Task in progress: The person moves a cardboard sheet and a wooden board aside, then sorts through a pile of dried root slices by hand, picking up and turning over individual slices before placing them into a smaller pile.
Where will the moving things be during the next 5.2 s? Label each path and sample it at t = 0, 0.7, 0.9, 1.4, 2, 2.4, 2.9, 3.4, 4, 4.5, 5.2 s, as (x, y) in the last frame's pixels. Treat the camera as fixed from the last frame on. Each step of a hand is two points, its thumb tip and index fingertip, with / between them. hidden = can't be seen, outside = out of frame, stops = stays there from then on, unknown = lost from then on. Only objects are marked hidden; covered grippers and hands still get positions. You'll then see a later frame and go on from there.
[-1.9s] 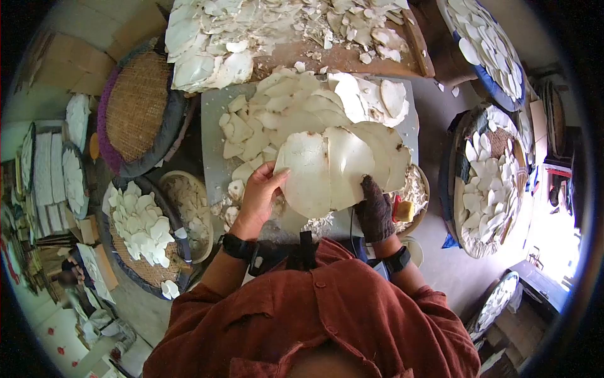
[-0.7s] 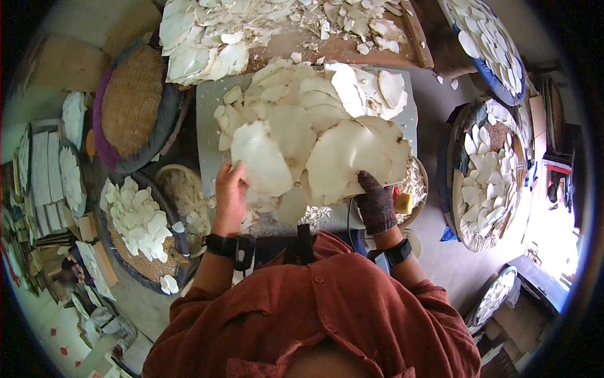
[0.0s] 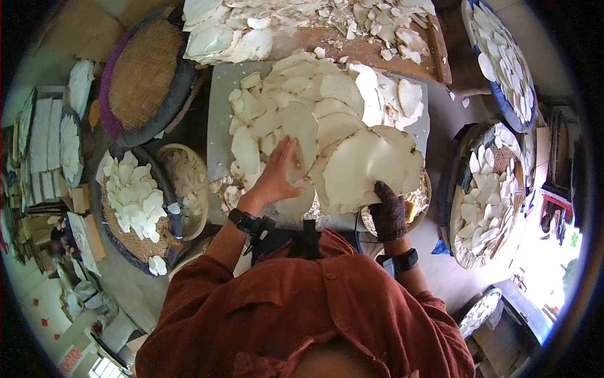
oval white root slice: (300, 134) (328, 94) stops
root slice with brown patch: (245, 149) (233, 131) (231, 159) (250, 167) (252, 174) (252, 174) (252, 174) hidden hidden hidden hidden
fanned bunch of large root slices: (368, 168) (370, 162) (371, 164) (366, 169) (328, 159) (324, 169) (313, 173) (276, 152) (285, 149) (294, 156) (274, 152)
round brown-edged root slice: (359, 170) (373, 172) (376, 173) (367, 176) (349, 175) (345, 192) (345, 194) (392, 131) (399, 124) (399, 124) hidden
smooth round root slice: hidden hidden hidden hidden hidden hidden hidden (278, 172) (304, 164) (316, 174) (383, 121)
left hand: (298, 183)/(290, 139) (212, 158)/(217, 145) (212, 182)/(215, 171) (268, 168)/(267, 157) (298, 170)/(305, 157) (300, 182)/(307, 166) (283, 172)/(300, 168) (237, 163)/(254, 154) (262, 157)/(280, 148) (275, 159)/(295, 151) (240, 157)/(255, 147)
right hand: (374, 191)/(375, 180) (380, 199)/(385, 187) (381, 199)/(387, 188) (376, 208)/(379, 188) (414, 177)/(425, 165) (362, 186)/(378, 164) (359, 192)/(370, 173) (397, 156)/(401, 147) (349, 164)/(350, 148) (322, 183)/(339, 162) (399, 130)/(396, 130)

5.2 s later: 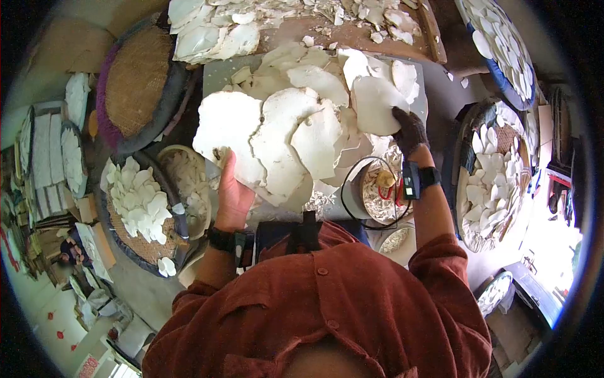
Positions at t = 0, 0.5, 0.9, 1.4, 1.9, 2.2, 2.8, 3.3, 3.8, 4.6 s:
fanned bunch of large root slices: (264, 144) (263, 135) (264, 138) (268, 138) (258, 150) (275, 162) hidden hidden hidden (319, 169)
small jagged root slice: (318, 140) (320, 130) (382, 101) (382, 101) hidden hidden hidden hidden hidden hidden
broad speckled root slice: (283, 137) (285, 129) (295, 135) (312, 145) (374, 99) (367, 92) stops
notched white root slice: (226, 128) (221, 124) (222, 125) (246, 115) (240, 128) (264, 136) (335, 160) (377, 173) (354, 113) (359, 113)
large brown-spotted root slice: hidden hidden hidden hidden (279, 177) (292, 191) hidden hidden hidden (324, 170)
left hand: (230, 151)/(245, 140) (225, 150)/(241, 135) (224, 151)/(243, 137) (253, 148)/(259, 138) (233, 143)/(248, 133) (250, 149)/(265, 143) unknown
right hand: (394, 112)/(391, 112) (340, 143)/(343, 141) (382, 125)/(371, 127) (355, 151)/(349, 146) (400, 128)/(393, 125) (364, 144)/(359, 143) (351, 155)/(358, 141) (396, 180)/(398, 155) (373, 127)/(378, 119) (370, 172)/(363, 156)

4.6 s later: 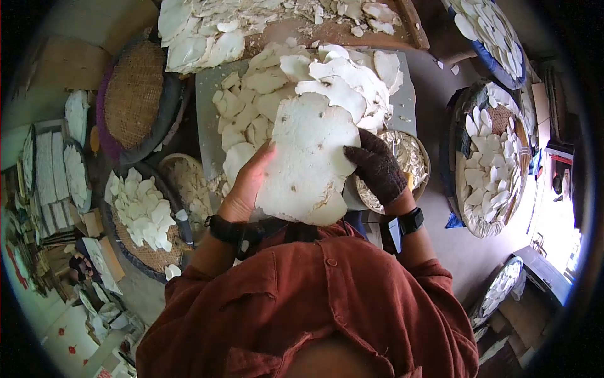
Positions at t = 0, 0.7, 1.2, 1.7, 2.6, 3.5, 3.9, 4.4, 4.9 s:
fanned bunch of large root slices: (307, 159) (305, 174) (307, 179) (286, 180) (300, 177) (282, 151) (274, 109) (274, 109) hidden
large brown-spotted root slice: (307, 156) (305, 172) (307, 177) (327, 86) (327, 86) (327, 86) (331, 86) (324, 86) (303, 120)
left hand: (272, 146)/(289, 138) (267, 159)/(295, 157) (272, 166)/(296, 165) (251, 147)/(280, 134) (258, 160)/(280, 155) (248, 166)/(250, 156) (233, 143)/(237, 134) (252, 128)/(244, 117) (269, 118)/(279, 109)
right hand: (348, 151)/(341, 138) (339, 166)/(336, 154) (343, 174)/(340, 153) (346, 134)/(333, 134) (324, 177)/(326, 166) (316, 157)/(317, 148) (354, 105)/(371, 94) (351, 109)/(353, 110) (326, 156)/(317, 143)

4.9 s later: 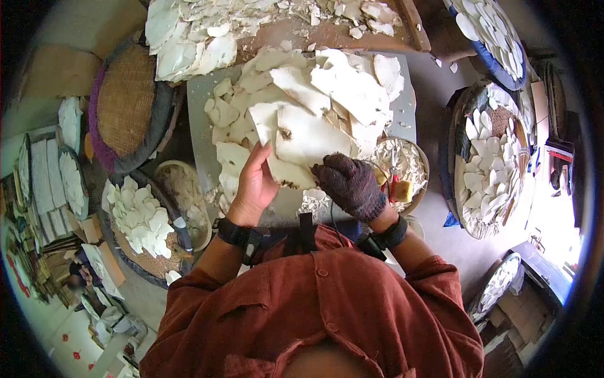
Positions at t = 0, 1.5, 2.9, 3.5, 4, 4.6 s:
large brown-spotted root slice: (302, 142) (281, 108) (280, 89) stops
thick stack of root slices: (177, 62) (177, 62) (177, 62) (174, 59) (191, 78) (256, 152)
left hand: (265, 142)/(276, 129) (259, 114)/(261, 102) (169, 82)/(174, 79) (161, 66)/(168, 66) (176, 86)/(179, 82) (244, 158)/(243, 139)
right hand: (326, 182)/(317, 169) (388, 119)/(384, 117) (356, 152)/(351, 156) (360, 159)/(356, 164) (364, 162)/(359, 167) (287, 150)/(283, 128)

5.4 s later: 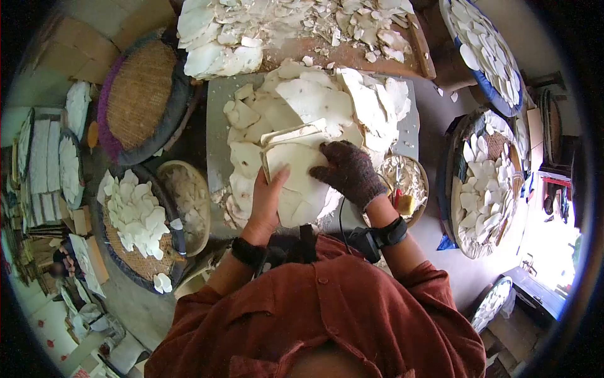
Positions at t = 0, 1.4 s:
right hand: (317, 169)/(326, 153) (323, 169)/(334, 165)

